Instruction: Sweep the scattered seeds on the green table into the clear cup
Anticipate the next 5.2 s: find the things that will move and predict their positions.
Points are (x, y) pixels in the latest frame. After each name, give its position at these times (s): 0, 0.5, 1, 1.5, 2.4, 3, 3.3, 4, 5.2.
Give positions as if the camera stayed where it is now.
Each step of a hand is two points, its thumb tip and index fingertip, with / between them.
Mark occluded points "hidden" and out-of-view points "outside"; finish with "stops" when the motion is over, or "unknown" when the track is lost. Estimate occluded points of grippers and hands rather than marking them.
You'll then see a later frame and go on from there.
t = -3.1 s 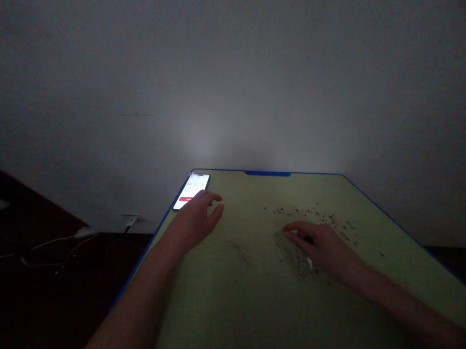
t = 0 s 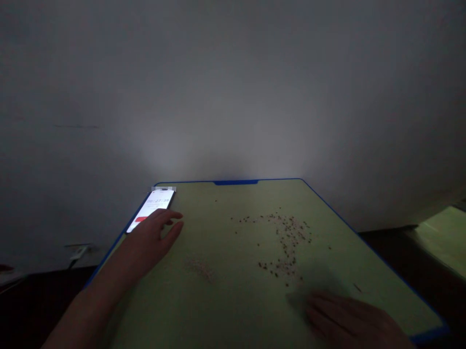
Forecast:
clear plastic scraper: (303, 302) (264, 227) (267, 267) (339, 248) (292, 224) (158, 275) (206, 279) (213, 265) (267, 297)
scattered reddish seeds: (287, 240) (268, 219) (267, 224) stops
left hand: (183, 223)/(180, 219) (182, 223)/(180, 220) (181, 223)/(180, 220) (182, 223)/(180, 220) (160, 212)/(163, 207) (134, 209)/(138, 205) (136, 208)/(140, 204) (116, 206)/(123, 202) (138, 208)/(141, 206)
right hand: (328, 318)/(301, 309) (278, 232)/(265, 232) (277, 276)/(263, 268) (353, 255)/(339, 249) (297, 223)/(292, 225) (167, 268)/(153, 281) (212, 275)/(209, 285) (221, 255)/(206, 269) (278, 291)/(264, 298)

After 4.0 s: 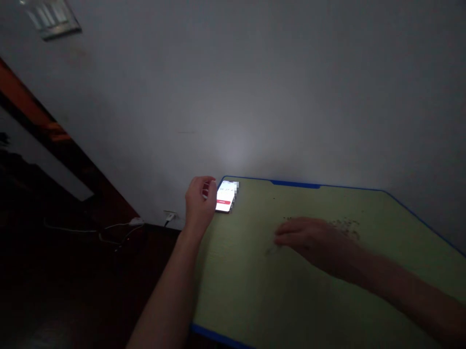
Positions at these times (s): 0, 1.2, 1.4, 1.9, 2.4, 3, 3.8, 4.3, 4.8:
clear plastic scraper: (277, 246) (334, 292) (289, 246) (327, 267) (363, 238) (358, 242) (343, 240) (349, 269) (334, 300)
small pile of pale grains: hidden hidden hidden (325, 288) (340, 286) (340, 286) (340, 286) (340, 286) hidden
left hand: (212, 183)/(214, 181) (223, 187)/(223, 186) (222, 186)/(222, 186) (226, 189)/(223, 185) (228, 189)/(225, 186) (230, 190)/(228, 188) stops
right hand: (285, 240)/(270, 247) (350, 290)/(329, 293) (298, 243)/(288, 248) (340, 278)/(324, 276) (381, 245)/(356, 238) (378, 255)/(354, 244) (357, 252)/(337, 242) (372, 281)/(344, 271) (342, 306)/(331, 318)

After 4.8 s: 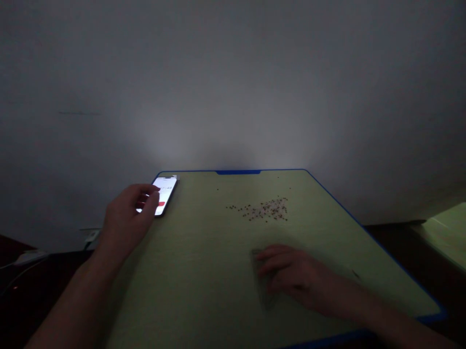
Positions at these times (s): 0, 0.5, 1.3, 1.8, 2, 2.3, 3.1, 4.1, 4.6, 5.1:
clear plastic scraper: (267, 283) (298, 250) (288, 257) (290, 299) (292, 320) (295, 327) (294, 302) (322, 293) (323, 299) (298, 319)
left hand: (157, 196)/(157, 192) (158, 196)/(158, 193) (160, 194)/(162, 192) (164, 196)/(164, 194) stops
right hand: (272, 286)/(264, 301) (307, 246)/(295, 250) (310, 268)/(284, 257) (328, 322)/(287, 306) (326, 341)/(289, 332) outside (312, 313)/(290, 313) (337, 305)/(317, 295) (330, 301)/(314, 287) (304, 317)/(289, 306)

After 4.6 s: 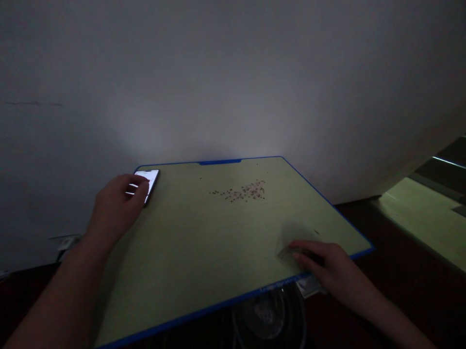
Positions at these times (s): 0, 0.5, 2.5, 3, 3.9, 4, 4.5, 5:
clear plastic scraper: (291, 255) (272, 271) hidden (273, 174) (209, 179) (204, 182) (210, 185) (204, 193)
left hand: (148, 184)/(146, 185) (148, 185)/(146, 185) (158, 192)/(157, 192) (155, 193)/(155, 193) (145, 190)/(147, 193) (143, 191)/(146, 192) (138, 191)/(143, 190) (138, 190)/(142, 190)
right hand: (296, 254)/(285, 248) (276, 268)/(265, 264) unknown

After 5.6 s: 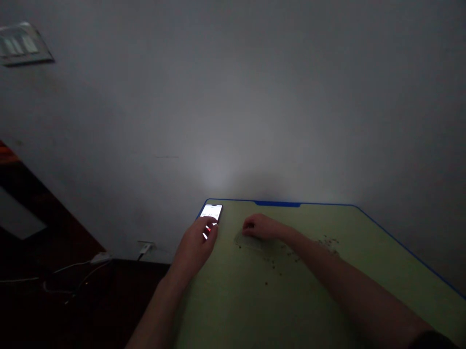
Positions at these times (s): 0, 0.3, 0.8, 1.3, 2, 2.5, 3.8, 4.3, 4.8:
clear plastic scraper: (250, 242) (263, 247) (290, 259) (288, 268) (290, 264) (284, 260) (251, 275) (254, 282) (249, 298)
right hand: (244, 233)/(243, 234) (260, 238)/(260, 242) (282, 250)/(283, 255) (282, 258)/(285, 263) (283, 254)/(287, 260) (280, 249)/(281, 255) (247, 261)/(250, 264) (249, 267)/(252, 273) (245, 283)/(249, 287)

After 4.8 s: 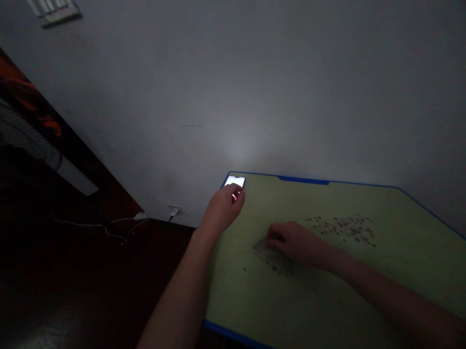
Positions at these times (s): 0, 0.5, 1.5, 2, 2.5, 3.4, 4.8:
clear plastic scraper: (272, 254) (259, 281) (264, 315) (265, 329) (339, 254) (344, 224) (383, 237)
scattered reddish seeds: (347, 229) (347, 229) (347, 229) (347, 229) (347, 229) (334, 228) (341, 242)
left hand: (244, 193)/(245, 195) (244, 193)/(244, 197) (248, 194)/(240, 208) (248, 194)/(239, 208) (250, 196)/(240, 207) (261, 206)/(249, 218) (265, 210)/(253, 220)
right hand: (268, 242)/(271, 246) (248, 273)/(248, 275) (258, 299)/(263, 301) (260, 316)/(264, 320) (336, 238)/(345, 251) (336, 210)/(340, 218) (382, 220)/(381, 229)

